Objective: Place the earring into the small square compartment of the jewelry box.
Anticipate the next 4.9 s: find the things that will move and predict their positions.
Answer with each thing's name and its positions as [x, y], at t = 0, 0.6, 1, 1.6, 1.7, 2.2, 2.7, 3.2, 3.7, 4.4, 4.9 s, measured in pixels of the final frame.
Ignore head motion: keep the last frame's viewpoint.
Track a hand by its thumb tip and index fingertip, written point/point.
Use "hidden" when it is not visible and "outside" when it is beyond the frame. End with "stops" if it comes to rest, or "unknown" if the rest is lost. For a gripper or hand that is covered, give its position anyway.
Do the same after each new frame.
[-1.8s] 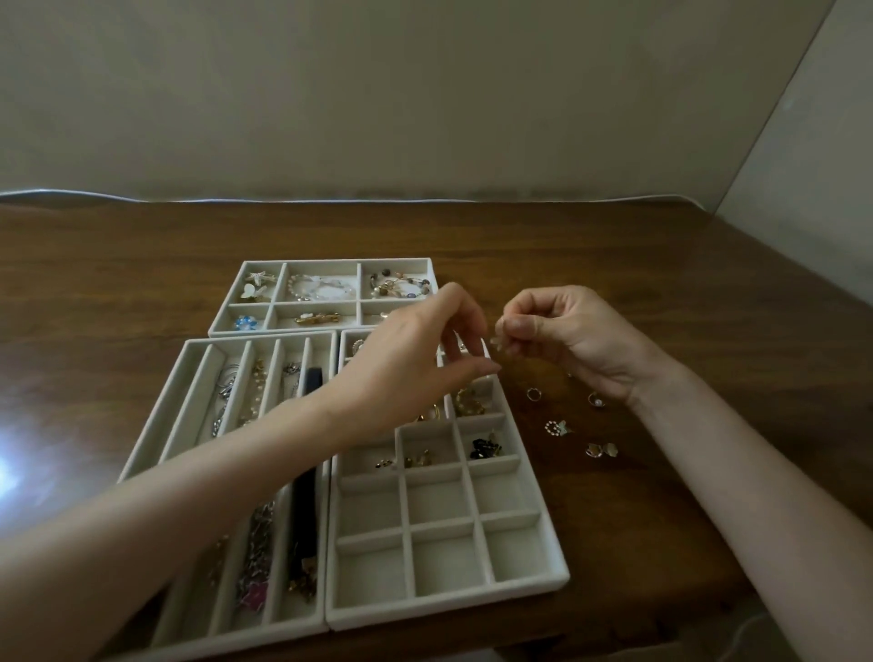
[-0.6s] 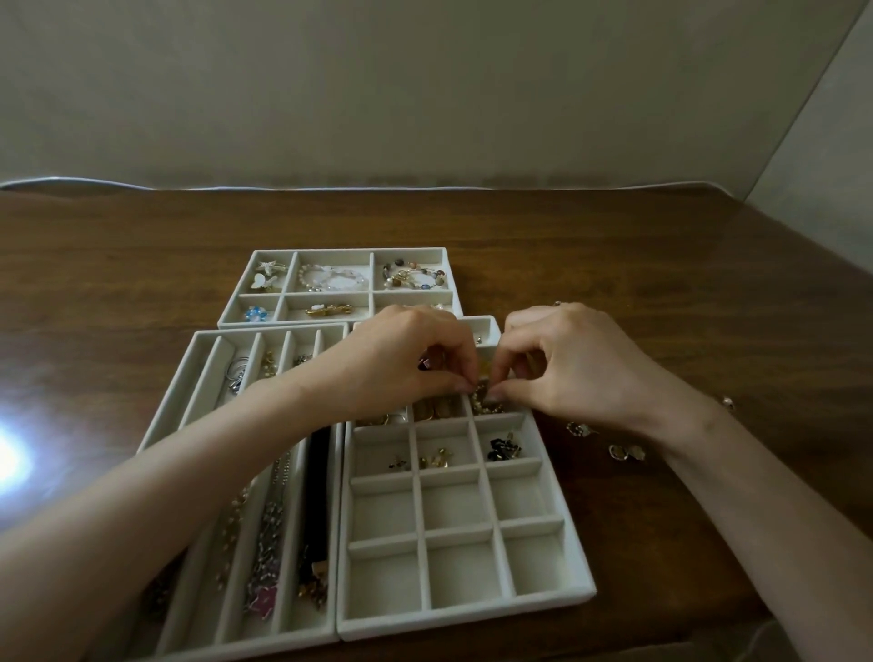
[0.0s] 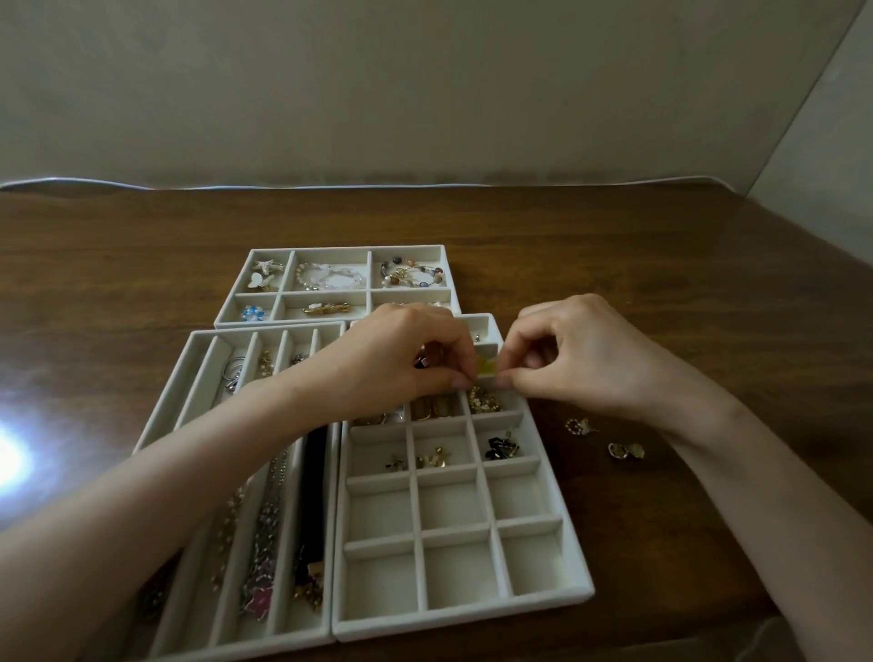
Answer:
small gold earring: [486, 381] [481, 399] [481, 396] [483, 349] [482, 343] [485, 326] [406, 424] [375, 454] stops
small hoop earring: [553, 392] [553, 392] [553, 392] [553, 392] [553, 392] [553, 392] [553, 392] [553, 392] [553, 392] [544, 449] [570, 303]
left hand: [469, 383]/[477, 377] [470, 391]/[478, 387] [472, 393]/[478, 387] [493, 365]/[476, 328] [490, 356]/[476, 327] [474, 333]/[478, 332] [419, 416]/[425, 415] [428, 388]/[426, 395] [462, 372]/[466, 371] stops
right hand: [488, 383]/[495, 384] [480, 399]/[476, 395] [483, 394]/[483, 395] [486, 349]/[476, 350] [484, 342]/[478, 346] [496, 321]/[490, 326] [535, 290]/[528, 288] [540, 298]/[537, 297] [568, 370]/[556, 359] [538, 447]/[533, 434] [576, 309]/[573, 303]

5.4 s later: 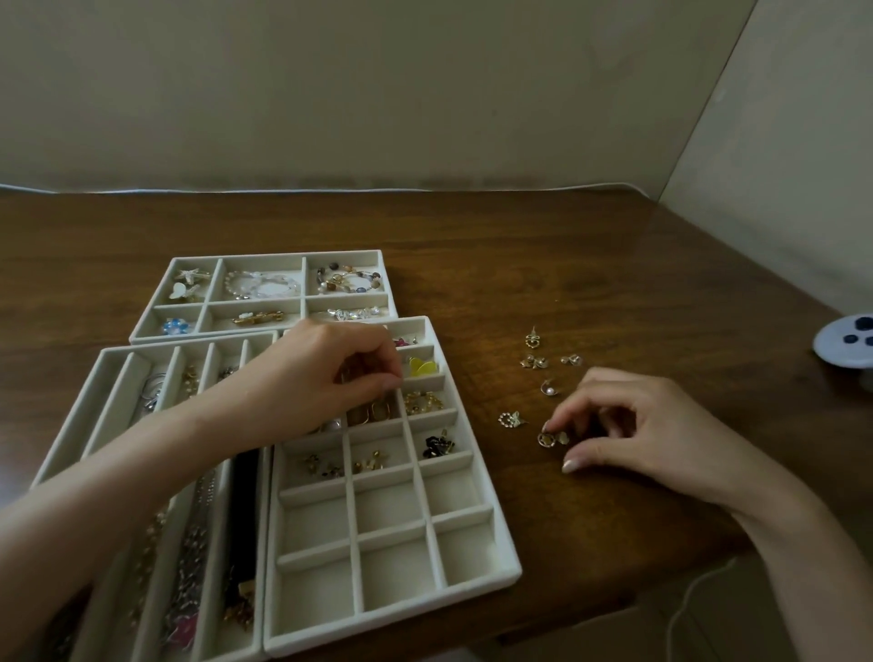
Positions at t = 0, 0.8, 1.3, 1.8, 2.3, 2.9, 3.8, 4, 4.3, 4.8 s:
small hoop earring: [513, 346] [541, 419] [493, 455] [441, 496] stops
gold stud earring: [546, 440] [546, 440] [546, 440] [546, 440] [542, 370] [419, 363] hidden hidden hidden hidden
gold pearl drop earring: [533, 362] [533, 362] [533, 362] [533, 362] [533, 362] [533, 362] [533, 362] [533, 362] [533, 362] [564, 348]
left hand: [400, 387]/[405, 384] [401, 388]/[405, 385] [403, 391]/[411, 388] [401, 390]/[408, 388] [406, 388]/[411, 380] [440, 400]/[416, 359] [420, 511]/[433, 509] [414, 509]/[430, 511] [412, 509]/[426, 512] [411, 507]/[418, 503]
right hand: [562, 470]/[541, 429] [542, 438]/[541, 414] [501, 442]/[485, 412] [549, 432]/[543, 417] [554, 376]/[539, 385] [420, 363]/[421, 380] [582, 326]/[571, 331] [582, 333]/[574, 338] [552, 355]/[549, 348] [568, 337]/[567, 334]

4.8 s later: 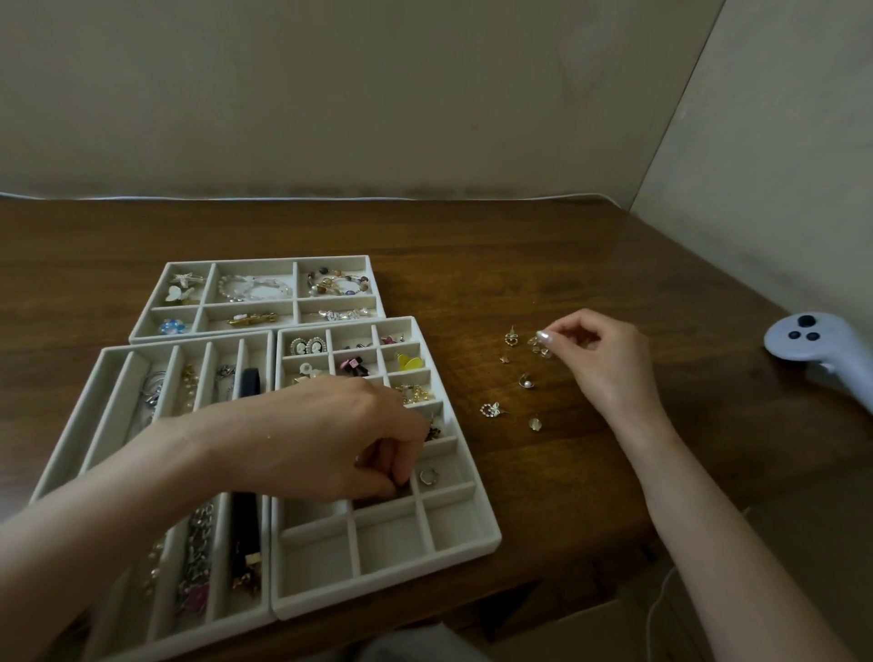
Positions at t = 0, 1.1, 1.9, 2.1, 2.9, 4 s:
pearl earring: hidden hidden [583, 376] [557, 386] stops
gold pearl drop earring: [539, 344] [524, 369] [524, 369] [524, 369] [515, 382] [419, 400]
left hand: [400, 486]/[407, 480] [399, 490]/[401, 478] [399, 491]/[400, 484] [399, 489]/[398, 479] [408, 485]/[400, 479] [392, 336]/[385, 350]
right hand: [543, 334]/[541, 331] [568, 333]/[563, 323] [584, 379]/[580, 366] [562, 367]/[554, 344] [520, 375]/[513, 368] [427, 402]/[415, 402]

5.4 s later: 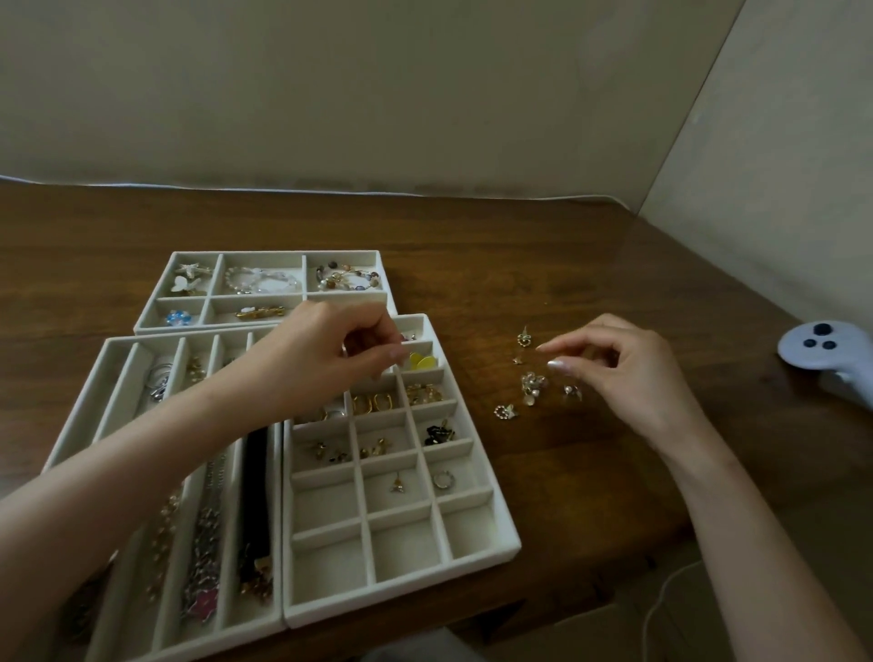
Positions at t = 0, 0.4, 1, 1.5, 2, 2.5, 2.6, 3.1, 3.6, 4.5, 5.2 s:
pale round stud earring: [529, 400] [529, 400] [529, 400] [529, 400] [529, 400] [529, 400] [529, 400] [529, 400] [529, 400] [541, 354] hidden
gold pearl drop earring: [532, 381] [525, 386] [529, 362] [537, 357] [527, 349] [531, 320] [526, 316] [397, 463] [527, 376] stops
left hand: [409, 349]/[405, 360] [410, 357]/[407, 367] [412, 368]/[412, 375] [412, 374]/[414, 380] [411, 378]/[411, 383] [410, 370]/[406, 380] [411, 370]/[405, 377] [403, 359]/[395, 360] [408, 363]/[395, 371] [408, 370]/[403, 375] [393, 353]/[389, 358]
right hand: [550, 364]/[540, 347] [533, 378]/[529, 373] [526, 355]/[527, 353] [533, 347]/[535, 347] [528, 350]/[524, 342] [537, 310]/[541, 328] [530, 311]/[533, 327] [388, 457]/[387, 453] [557, 366]/[548, 354] [553, 367]/[550, 342] [342, 486]/[316, 468]

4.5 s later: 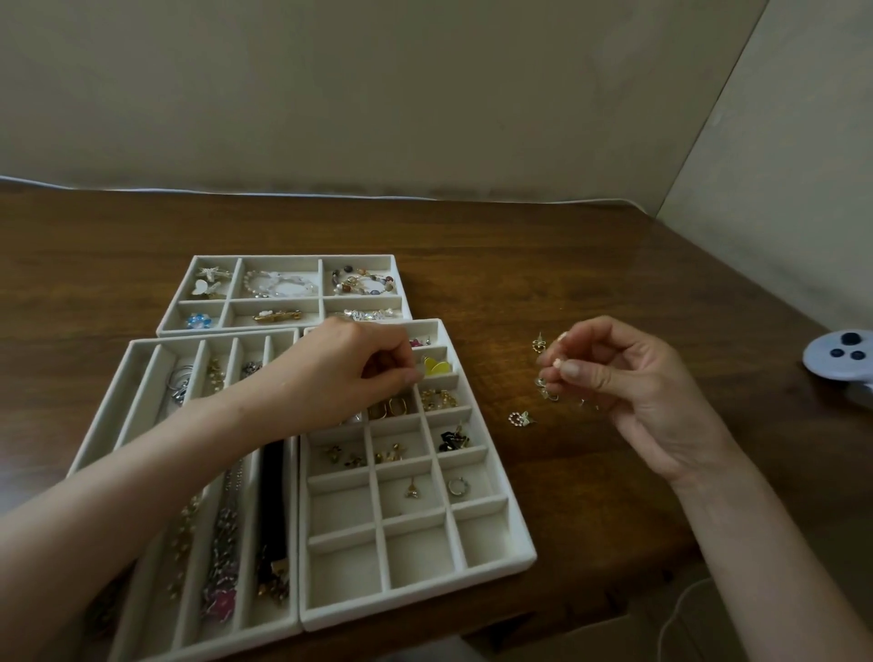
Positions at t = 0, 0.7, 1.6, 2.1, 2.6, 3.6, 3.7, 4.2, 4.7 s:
pale round stud earring: [558, 363] hidden [349, 513] stops
pearl earring: [587, 399] [587, 399] [587, 399] [587, 399] [587, 399] [568, 391] [577, 378] stops
gold pearl drop earring: [542, 383] [542, 383] [542, 383] [563, 354] [547, 371] stops
left hand: [423, 376]/[418, 381] [408, 358]/[404, 363] [414, 371]/[415, 375] [417, 371]/[415, 379] [417, 374]/[413, 377] [421, 375]/[419, 379] [418, 372]/[417, 377] [429, 376]/[418, 380] [418, 375]/[416, 379]
right hand: [570, 376]/[567, 351] [357, 492]/[332, 473] [554, 374]/[545, 363] [566, 344]/[560, 340] [548, 357]/[545, 352] [562, 390]/[569, 377] [575, 377]/[579, 369] [564, 363]/[563, 360] [575, 363]/[567, 359]

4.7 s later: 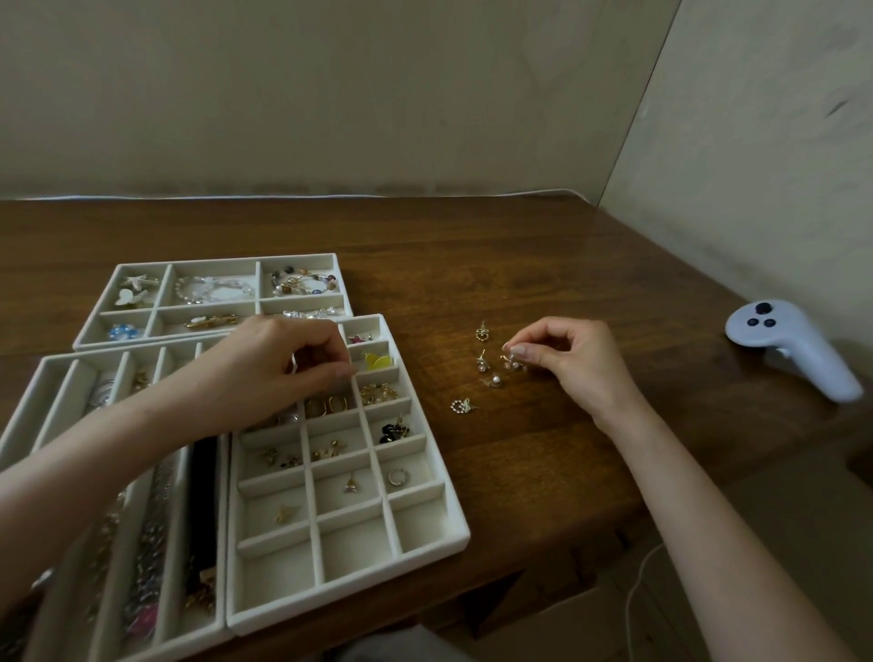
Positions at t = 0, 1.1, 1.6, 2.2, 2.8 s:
gold pearl drop earring: [507, 356] [524, 344] [517, 358] [505, 369] [505, 369]
left hand: [355, 370]/[353, 374] [360, 362]/[356, 374] [355, 361]/[352, 368] [353, 353]/[353, 357] [355, 350]/[354, 363]
right hand: [513, 347]/[505, 344] [531, 332]/[520, 325] [523, 341]/[512, 338] [514, 353]/[501, 342] [534, 348]/[519, 333]

